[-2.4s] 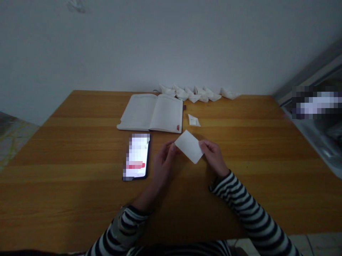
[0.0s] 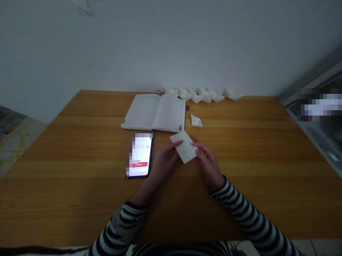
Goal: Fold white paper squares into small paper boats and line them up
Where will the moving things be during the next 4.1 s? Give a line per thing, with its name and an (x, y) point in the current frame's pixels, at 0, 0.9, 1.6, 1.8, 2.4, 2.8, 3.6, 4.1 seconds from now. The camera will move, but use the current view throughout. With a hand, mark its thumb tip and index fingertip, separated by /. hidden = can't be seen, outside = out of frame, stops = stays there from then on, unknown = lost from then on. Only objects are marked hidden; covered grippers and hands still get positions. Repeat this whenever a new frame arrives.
white paper sheet: (184, 146) (190, 150) (186, 143) (184, 142) (187, 144) (187, 147) (183, 145) (186, 147)
left hand: (180, 152)/(183, 143) (186, 159)/(189, 152) (182, 150)/(181, 145) (181, 151)/(178, 140) (183, 147)/(183, 152) (175, 144)/(180, 144) (177, 146)/(161, 132) (181, 148)/(176, 139)

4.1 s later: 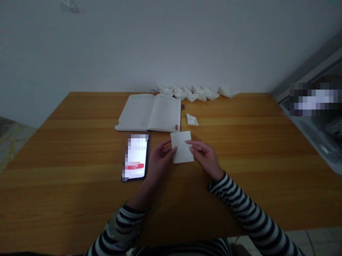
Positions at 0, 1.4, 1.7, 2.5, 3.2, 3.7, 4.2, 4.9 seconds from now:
left hand: (178, 148)/(173, 139) (174, 145)/(171, 146) (176, 146)/(171, 143) (174, 147)/(172, 148) (175, 147)/(173, 148) (182, 149)/(181, 151) (179, 148)/(183, 162) (180, 149)/(180, 145)
right hand: (191, 149)/(187, 143) (188, 149)/(192, 155) (189, 149)/(193, 154) (186, 148)/(181, 151) (185, 149)/(182, 163) (189, 148)/(189, 164) (185, 151)/(185, 170) (190, 148)/(188, 158)

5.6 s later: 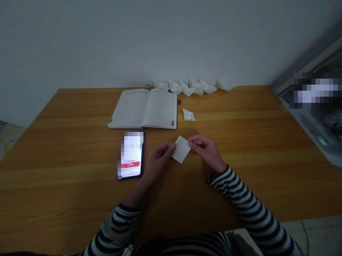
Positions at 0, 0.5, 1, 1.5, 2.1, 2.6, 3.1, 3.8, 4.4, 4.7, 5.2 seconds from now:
white paper sheet: (181, 149) (180, 139) (179, 143) (178, 142) (177, 145) (178, 151) (179, 154) (178, 156) (180, 157) stops
left hand: (177, 146)/(179, 151) (182, 152)/(172, 136) (174, 152)/(175, 149) (175, 148)/(173, 152) (175, 147)/(168, 156) (178, 150)/(175, 140) (178, 149)/(181, 148) (177, 149)/(178, 144) (178, 150)/(181, 148) stops
right hand: (189, 144)/(187, 143) (189, 141)/(190, 144) (185, 148)/(186, 149) (185, 147)/(188, 151) (185, 147)/(187, 154) (184, 147)/(190, 152) (183, 148)/(188, 153) stops

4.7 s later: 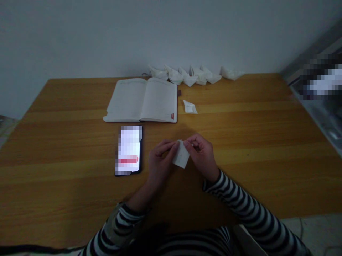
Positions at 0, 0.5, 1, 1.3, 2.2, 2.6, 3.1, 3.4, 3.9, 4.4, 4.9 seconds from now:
white paper sheet: (181, 154) (181, 154) (180, 153) (182, 155) (177, 153) (177, 152) (184, 144) (183, 146) (182, 145) (180, 143) (178, 141)
left hand: (179, 146)/(182, 144) (179, 146)/(182, 143) (177, 144)/(179, 143) (178, 146)/(180, 145) (173, 142)/(175, 143) (174, 141)/(177, 146) (177, 145)/(180, 139) (175, 144)/(178, 148) (174, 144)/(175, 150) (171, 142)/(172, 149) (169, 142)/(171, 149)
right hand: (184, 143)/(187, 147) (184, 145)/(187, 149) (183, 144)/(186, 142) (176, 147)/(178, 153) (184, 143)/(187, 157) (183, 143)/(183, 157) (194, 140)/(191, 154) (188, 141)/(189, 155) (188, 142)/(189, 159) (180, 149)/(181, 161) (174, 154)/(174, 159)

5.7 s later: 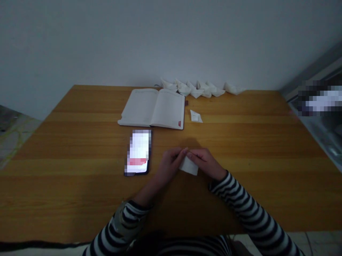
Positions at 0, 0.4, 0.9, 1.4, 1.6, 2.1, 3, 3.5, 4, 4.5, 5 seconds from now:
white paper sheet: (189, 164) (176, 150) (185, 147) (186, 148) (186, 148) (189, 147) (190, 149) (192, 149) stops
left hand: (188, 151)/(185, 162) (169, 139)/(168, 153) (187, 153)/(186, 141) (183, 150)/(186, 147) (182, 150)/(185, 145) (183, 151)/(182, 149) (182, 145)/(183, 146) (186, 150)/(186, 145) (185, 149)/(185, 150) (187, 148)/(187, 151) (187, 149)/(188, 149)
right hand: (187, 155)/(192, 165) (197, 146)/(193, 142) (192, 149)/(189, 143) (188, 161)/(184, 148) (187, 157)/(184, 148) (191, 150)/(193, 152) (191, 148)/(194, 155) stops

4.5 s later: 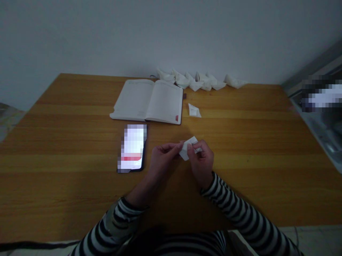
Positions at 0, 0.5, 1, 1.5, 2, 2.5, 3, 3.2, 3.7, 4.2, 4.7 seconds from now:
white paper sheet: (189, 148) (189, 148) (190, 148) (189, 149) (184, 152) (183, 151) (206, 135) (194, 139) (185, 145) stops
left hand: (184, 145)/(184, 148) (184, 145)/(185, 145) (183, 146)/(184, 147) (184, 146)/(182, 153) (182, 145)/(179, 154) (186, 150)/(182, 136) (174, 141)/(168, 128) (177, 142)/(175, 129) (180, 147)/(179, 139) (176, 147)/(178, 144) (182, 148)/(181, 146)
right hand: (189, 146)/(192, 152) (190, 145)/(193, 151) (188, 143)/(195, 134) (188, 144)/(193, 131) (180, 149)/(185, 132) (187, 147)/(188, 129) (208, 132)/(212, 120) (200, 135)/(200, 129) (190, 144)/(185, 141) (184, 153)/(181, 143) (188, 145)/(188, 157)

